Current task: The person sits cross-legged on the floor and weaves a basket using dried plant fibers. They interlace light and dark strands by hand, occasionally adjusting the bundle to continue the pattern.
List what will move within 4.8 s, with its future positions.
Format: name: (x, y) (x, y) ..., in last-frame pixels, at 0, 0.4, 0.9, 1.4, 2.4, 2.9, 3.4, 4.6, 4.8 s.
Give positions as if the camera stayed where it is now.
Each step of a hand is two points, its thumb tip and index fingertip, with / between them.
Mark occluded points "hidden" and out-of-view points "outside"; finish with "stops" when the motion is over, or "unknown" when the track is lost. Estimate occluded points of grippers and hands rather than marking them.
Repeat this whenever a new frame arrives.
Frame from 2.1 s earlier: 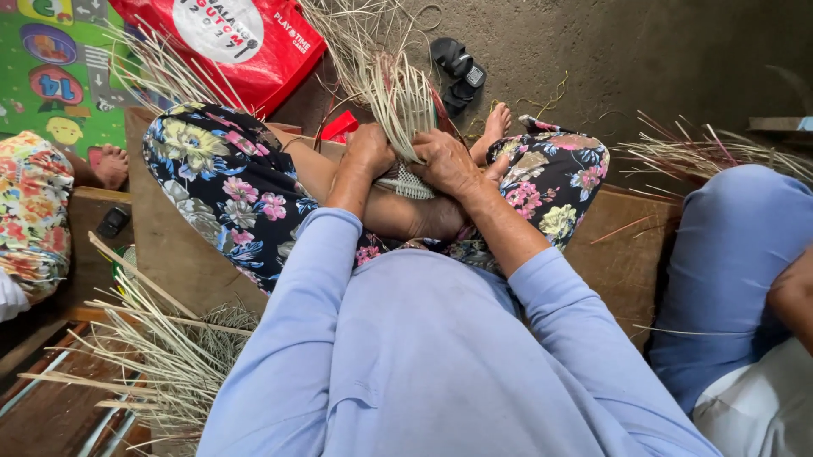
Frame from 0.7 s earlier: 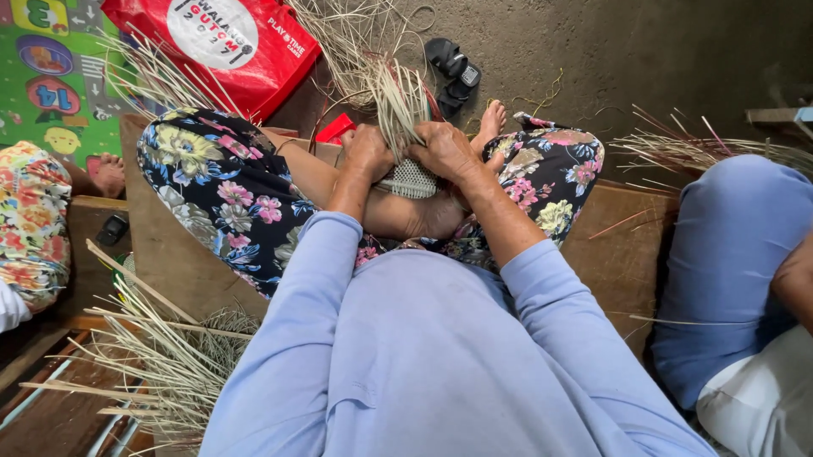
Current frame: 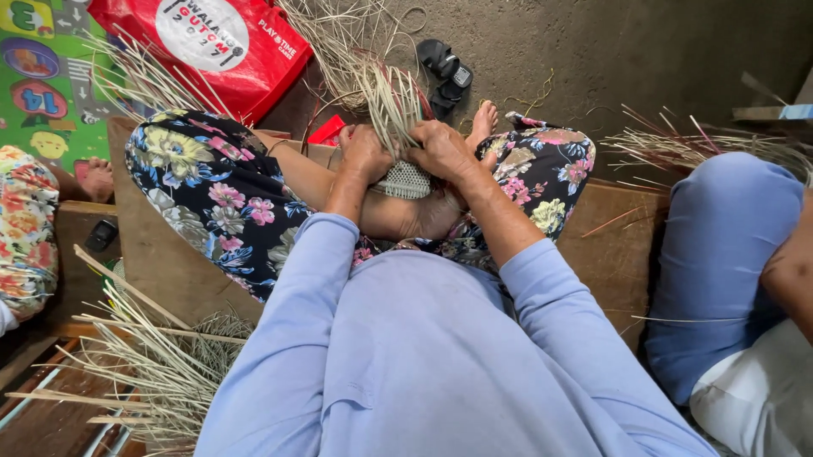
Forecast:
left hand: (388, 153)/(388, 149) (397, 152)/(392, 151) (391, 154)/(386, 152) (388, 153)/(384, 152) (394, 144)/(388, 153) (399, 157)/(393, 156) stops
right hand: (399, 154)/(408, 149) (410, 151)/(414, 147) (404, 158)/(417, 153) (403, 150)/(414, 147) (416, 158)/(426, 157) (416, 142)/(433, 142) (425, 151)/(433, 147) (429, 151)/(437, 146) (433, 160)/(440, 153)

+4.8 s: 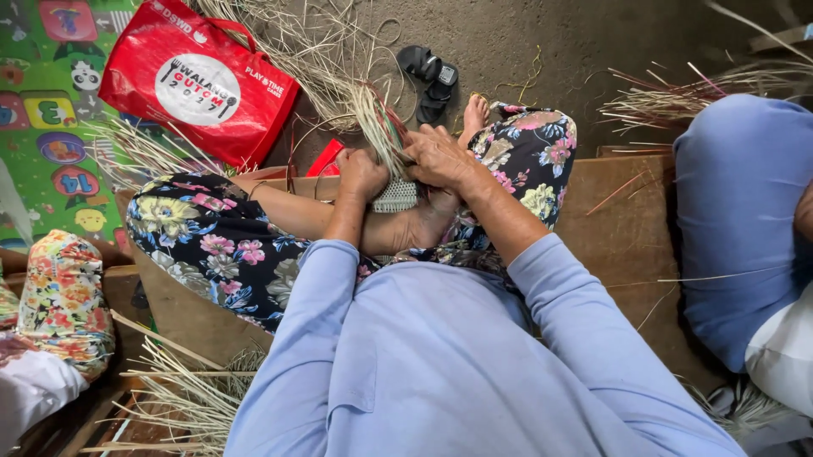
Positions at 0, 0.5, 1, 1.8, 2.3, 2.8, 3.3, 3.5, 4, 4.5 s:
partly woven fiber basket: (395, 174) (396, 174) (403, 175) (404, 176) (403, 176) (406, 173) (405, 174) (409, 177) stops
left hand: (382, 167)/(377, 169) (384, 169)/(381, 175) (393, 168)/(389, 169) (401, 169)/(392, 167) (391, 164)/(389, 166) (396, 166)/(390, 165) stops
right hand: (406, 170)/(411, 162) (402, 162)/(412, 156) (399, 149)/(405, 145) (400, 149)/(408, 147) (407, 161)/(416, 155) (413, 151)/(421, 149) (409, 159)/(417, 153) (416, 165)/(424, 157) (416, 150)/(429, 147) (418, 164)/(427, 154)

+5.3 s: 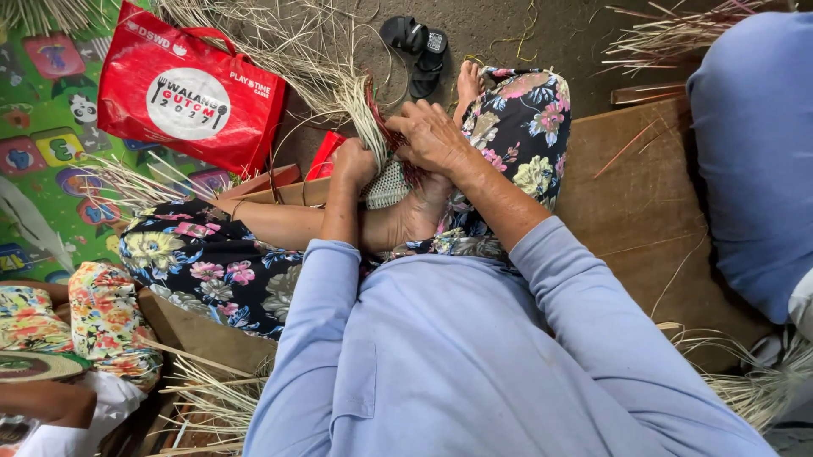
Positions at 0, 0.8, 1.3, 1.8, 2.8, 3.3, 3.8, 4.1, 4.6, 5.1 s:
right hand: (398, 151)/(397, 135) (397, 144)/(397, 139) (397, 144)/(399, 141) (395, 141)/(400, 138) (388, 140)/(387, 136) stops

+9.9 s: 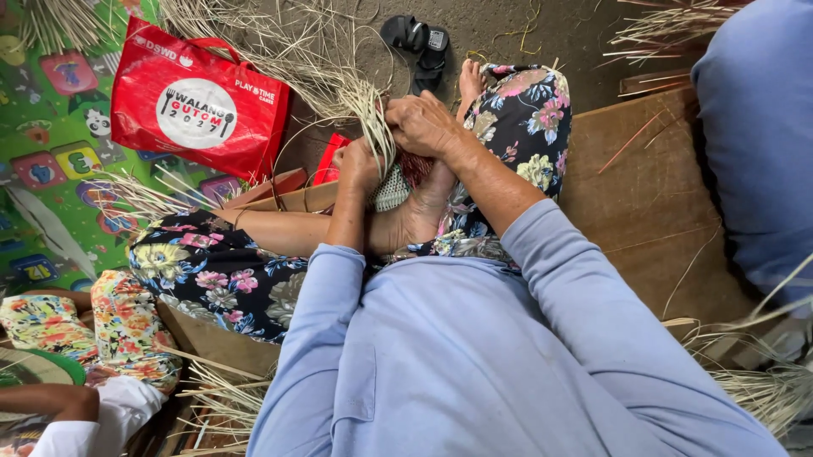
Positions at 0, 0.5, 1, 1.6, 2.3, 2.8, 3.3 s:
left hand: (391, 156)/(389, 153) (373, 154)/(371, 155) (376, 153)/(373, 156) (389, 152)/(382, 152) (380, 149)/(381, 147) (391, 154)/(388, 147) (389, 143)/(386, 150)

